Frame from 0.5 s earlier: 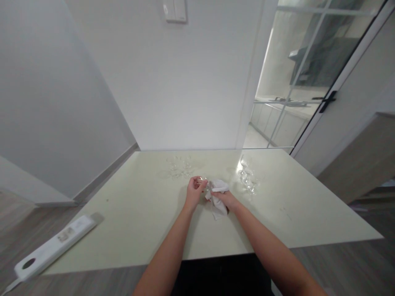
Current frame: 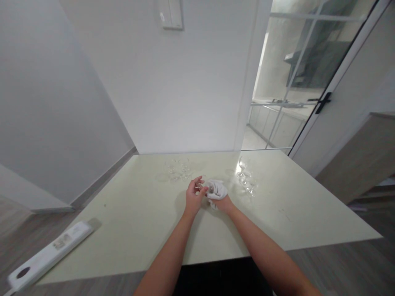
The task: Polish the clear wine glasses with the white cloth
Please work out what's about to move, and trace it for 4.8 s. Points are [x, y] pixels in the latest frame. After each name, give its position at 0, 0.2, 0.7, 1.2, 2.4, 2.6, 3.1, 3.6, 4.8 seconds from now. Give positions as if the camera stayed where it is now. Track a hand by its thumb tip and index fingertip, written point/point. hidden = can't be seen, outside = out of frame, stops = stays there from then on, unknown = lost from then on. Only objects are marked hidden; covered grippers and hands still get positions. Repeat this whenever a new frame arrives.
white cloth: [217, 191] [218, 188] [217, 198] [218, 202] [221, 187] [217, 192] [220, 190] [221, 192] [220, 198]
clear wine glass: [210, 189] [204, 192] [223, 175] [235, 173] hidden hidden hidden hidden hidden
clear wine glass: [186, 169] [186, 169] [186, 169] [186, 169] [186, 169] [186, 169] [186, 169] [186, 169] [212, 192]
left hand: [206, 185]/[201, 177] [195, 182]/[188, 175] [227, 165]/[218, 156] [234, 164]/[227, 155] [226, 193]/[224, 185] [216, 186]/[217, 185] [204, 178]/[203, 175] [193, 173]/[185, 170] [206, 187]/[207, 184]
right hand: [206, 194]/[204, 189] [214, 187]/[214, 182] [209, 198]/[206, 194] [210, 198]/[206, 192] [212, 194]/[209, 189] [214, 192]/[211, 184] [225, 181]/[217, 184] [233, 181]/[223, 183] [222, 182]/[218, 186]

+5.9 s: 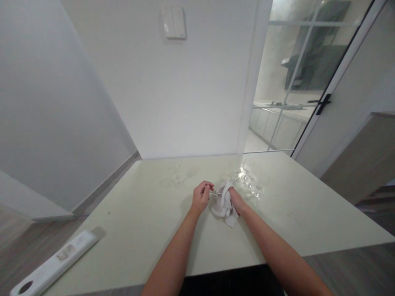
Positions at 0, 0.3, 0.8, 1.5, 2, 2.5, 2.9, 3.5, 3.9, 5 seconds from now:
white cloth: [226, 203] [225, 200] [223, 200] [221, 199] [225, 205] [222, 196] [222, 205] stops
left hand: [209, 186]/[213, 186] [208, 182]/[210, 183] [202, 181]/[207, 184] [206, 180]/[210, 188] [210, 187]/[212, 193] [200, 180]/[204, 190] [206, 181]/[209, 191] stops

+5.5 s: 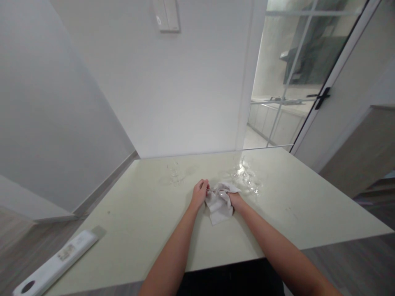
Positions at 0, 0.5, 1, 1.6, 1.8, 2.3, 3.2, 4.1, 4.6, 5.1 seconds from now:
white cloth: [224, 194] [226, 185] [224, 195] [217, 203] [217, 204] [217, 205] [216, 205] [216, 206] [216, 204] [219, 205]
clear wine glass: [218, 192] [224, 186] [220, 189] [214, 189] stops
left hand: [208, 180]/[209, 188] [220, 190]/[217, 191] [210, 183]/[212, 187] [214, 185]/[214, 180] [215, 185]/[214, 179] [215, 185]/[213, 178] [211, 184]/[212, 179] [213, 185]/[212, 179] [213, 183]/[213, 180] [219, 187]/[219, 188]

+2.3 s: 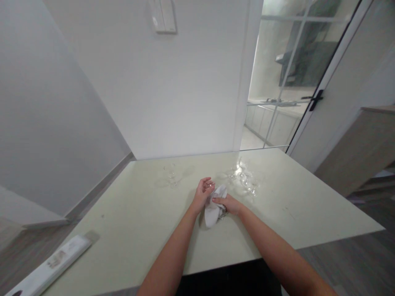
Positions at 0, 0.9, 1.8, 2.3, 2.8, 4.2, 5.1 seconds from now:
left hand: [212, 186]/[210, 179] [208, 185]/[209, 180] [210, 186]/[210, 180] [210, 184]/[211, 182] [216, 188]/[217, 189] [206, 188]/[213, 183] [215, 189]/[216, 183]

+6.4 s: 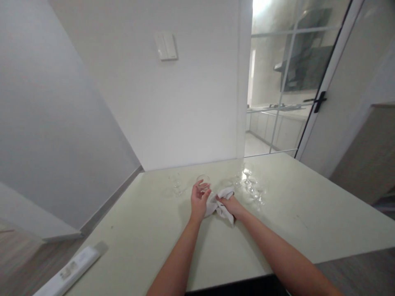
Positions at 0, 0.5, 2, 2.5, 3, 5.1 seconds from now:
white cloth: [221, 205] [224, 221] hidden hidden [223, 221] hidden
clear wine glass: [204, 186] [234, 184] [238, 188] stops
clear wine glass: [177, 185] [177, 185] [177, 185] [177, 185] [177, 185] [215, 198]
left hand: [210, 189]/[203, 181] [245, 186]/[235, 180] [242, 186]/[236, 186] [243, 187]/[241, 193] [236, 203]/[237, 197] [218, 196]/[220, 190]
right hand: [216, 198]/[215, 195] [214, 209]/[211, 206] unknown

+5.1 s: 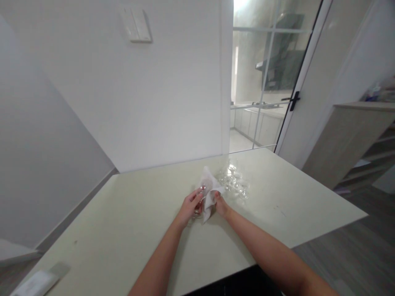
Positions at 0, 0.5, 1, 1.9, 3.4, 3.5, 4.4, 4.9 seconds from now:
white cloth: hidden [210, 191] [213, 203] [214, 207] [213, 205] [212, 204] stops
left hand: [203, 195]/[205, 189] [201, 201]/[200, 190] [201, 203]/[200, 195] [199, 204]/[198, 194] [196, 196]/[196, 201] [194, 193]/[194, 202] [183, 187]/[183, 199] [180, 187]/[180, 199]

